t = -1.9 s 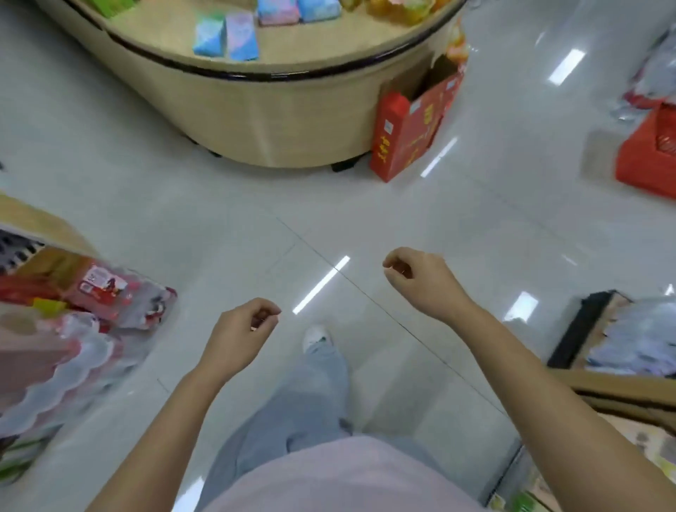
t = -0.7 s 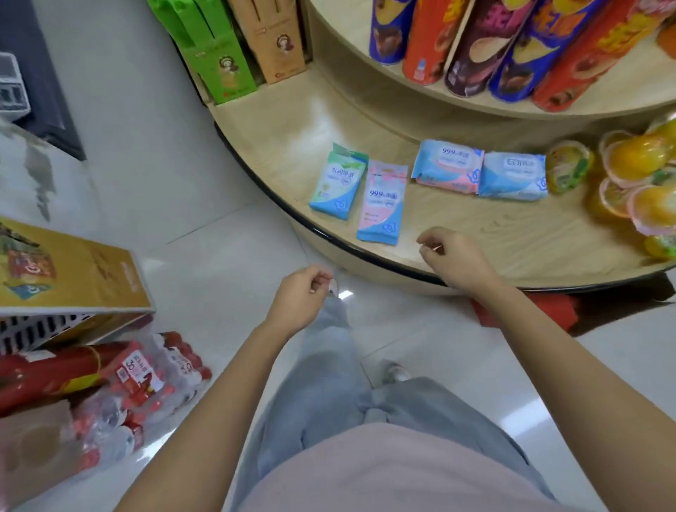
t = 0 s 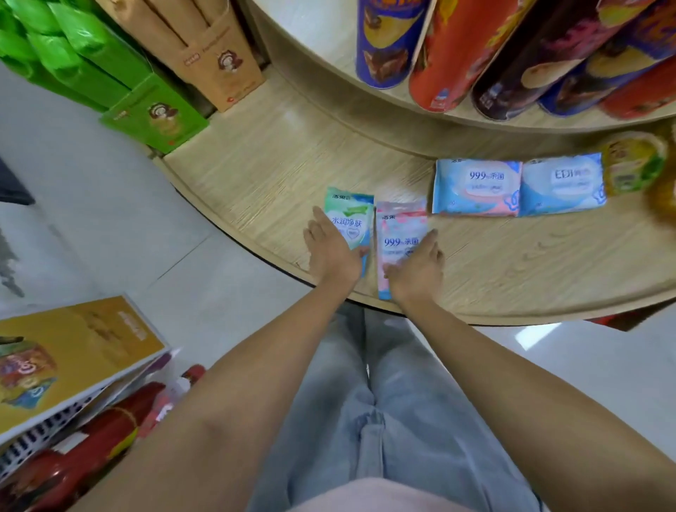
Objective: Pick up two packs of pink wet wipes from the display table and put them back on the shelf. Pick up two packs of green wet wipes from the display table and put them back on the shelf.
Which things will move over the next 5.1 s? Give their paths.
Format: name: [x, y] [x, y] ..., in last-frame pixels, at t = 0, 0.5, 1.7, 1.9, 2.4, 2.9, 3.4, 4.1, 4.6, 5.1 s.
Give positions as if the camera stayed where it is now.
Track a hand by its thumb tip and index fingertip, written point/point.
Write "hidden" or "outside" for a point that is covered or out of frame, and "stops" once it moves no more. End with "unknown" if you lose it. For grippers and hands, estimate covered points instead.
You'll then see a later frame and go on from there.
tall green wet wipes pack: [349, 227] [346, 246] outside outside outside outside outside hidden hidden hidden
tall pink wet wipes pack: [401, 248] [402, 259] outside outside outside outside outside hidden hidden hidden
left hand: [365, 248]/[316, 213] [355, 253]/[327, 240] outside outside outside outside outside unknown
right hand: [386, 266]/[434, 232] [392, 265]/[418, 253] outside outside outside outside outside unknown

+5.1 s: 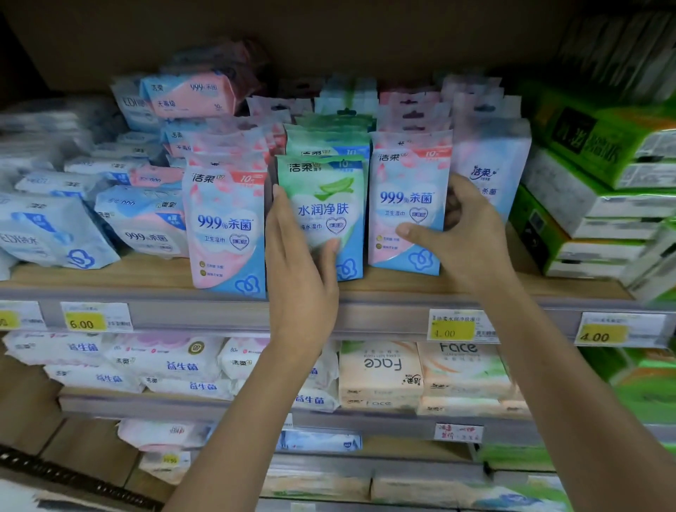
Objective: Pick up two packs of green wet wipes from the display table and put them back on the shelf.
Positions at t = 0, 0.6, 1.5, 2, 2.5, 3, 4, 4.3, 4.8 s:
left hand: [328, 236]/[272, 191] [340, 257]/[298, 204] [253, 263]/[187, 196] [188, 332]/[187, 301] outside unknown
right hand: [397, 228]/[421, 189] [409, 222]/[463, 166] [311, 244]/[364, 206] [303, 300]/[297, 294] outside unknown

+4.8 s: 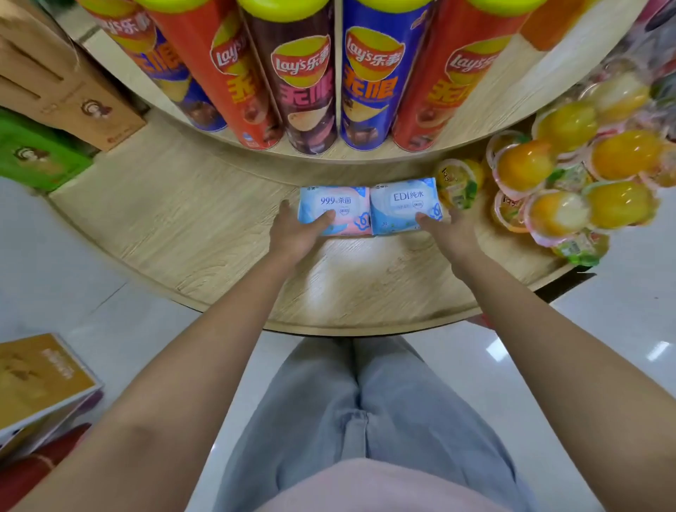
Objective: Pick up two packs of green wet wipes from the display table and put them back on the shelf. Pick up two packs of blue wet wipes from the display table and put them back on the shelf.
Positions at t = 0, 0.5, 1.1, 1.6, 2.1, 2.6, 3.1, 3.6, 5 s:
wide pink and blue 99.9% wipes pack: [335, 210] [335, 214] [339, 248] [445, 330] outside outside outside hidden hidden
wide blue EDI wipes pack: [406, 205] [407, 214] [418, 254] [473, 431] outside outside outside hidden hidden
left hand: [333, 216]/[290, 206] [345, 219]/[327, 216] [344, 254]/[334, 243] [448, 344]/[448, 314] outside outside outside unknown
right hand: [422, 213]/[433, 206] [397, 213]/[410, 212] [422, 263]/[428, 247] [478, 451]/[497, 447] outside outside outside unknown

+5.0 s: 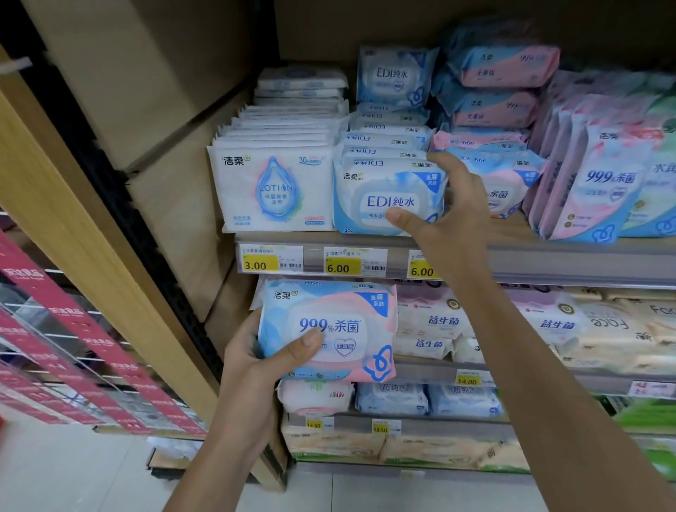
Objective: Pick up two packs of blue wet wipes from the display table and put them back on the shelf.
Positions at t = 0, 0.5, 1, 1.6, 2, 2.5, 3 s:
wide pink and blue 99.9% wipes pack: [327, 330] [337, 335] [350, 336] [441, 287] [522, 229] [516, 202] [501, 203]
left hand: [327, 347]/[310, 305] [328, 347]/[320, 311] [342, 350]/[331, 311] [436, 295]/[408, 256] [542, 238]/[479, 204] [513, 209]/[469, 165] [493, 216]/[464, 175]
right hand: [385, 211]/[427, 155] [394, 214]/[429, 164] [393, 218]/[432, 164] [526, 220]/[525, 203] [555, 235]/[566, 203] [535, 208]/[574, 168] [524, 210]/[546, 182]

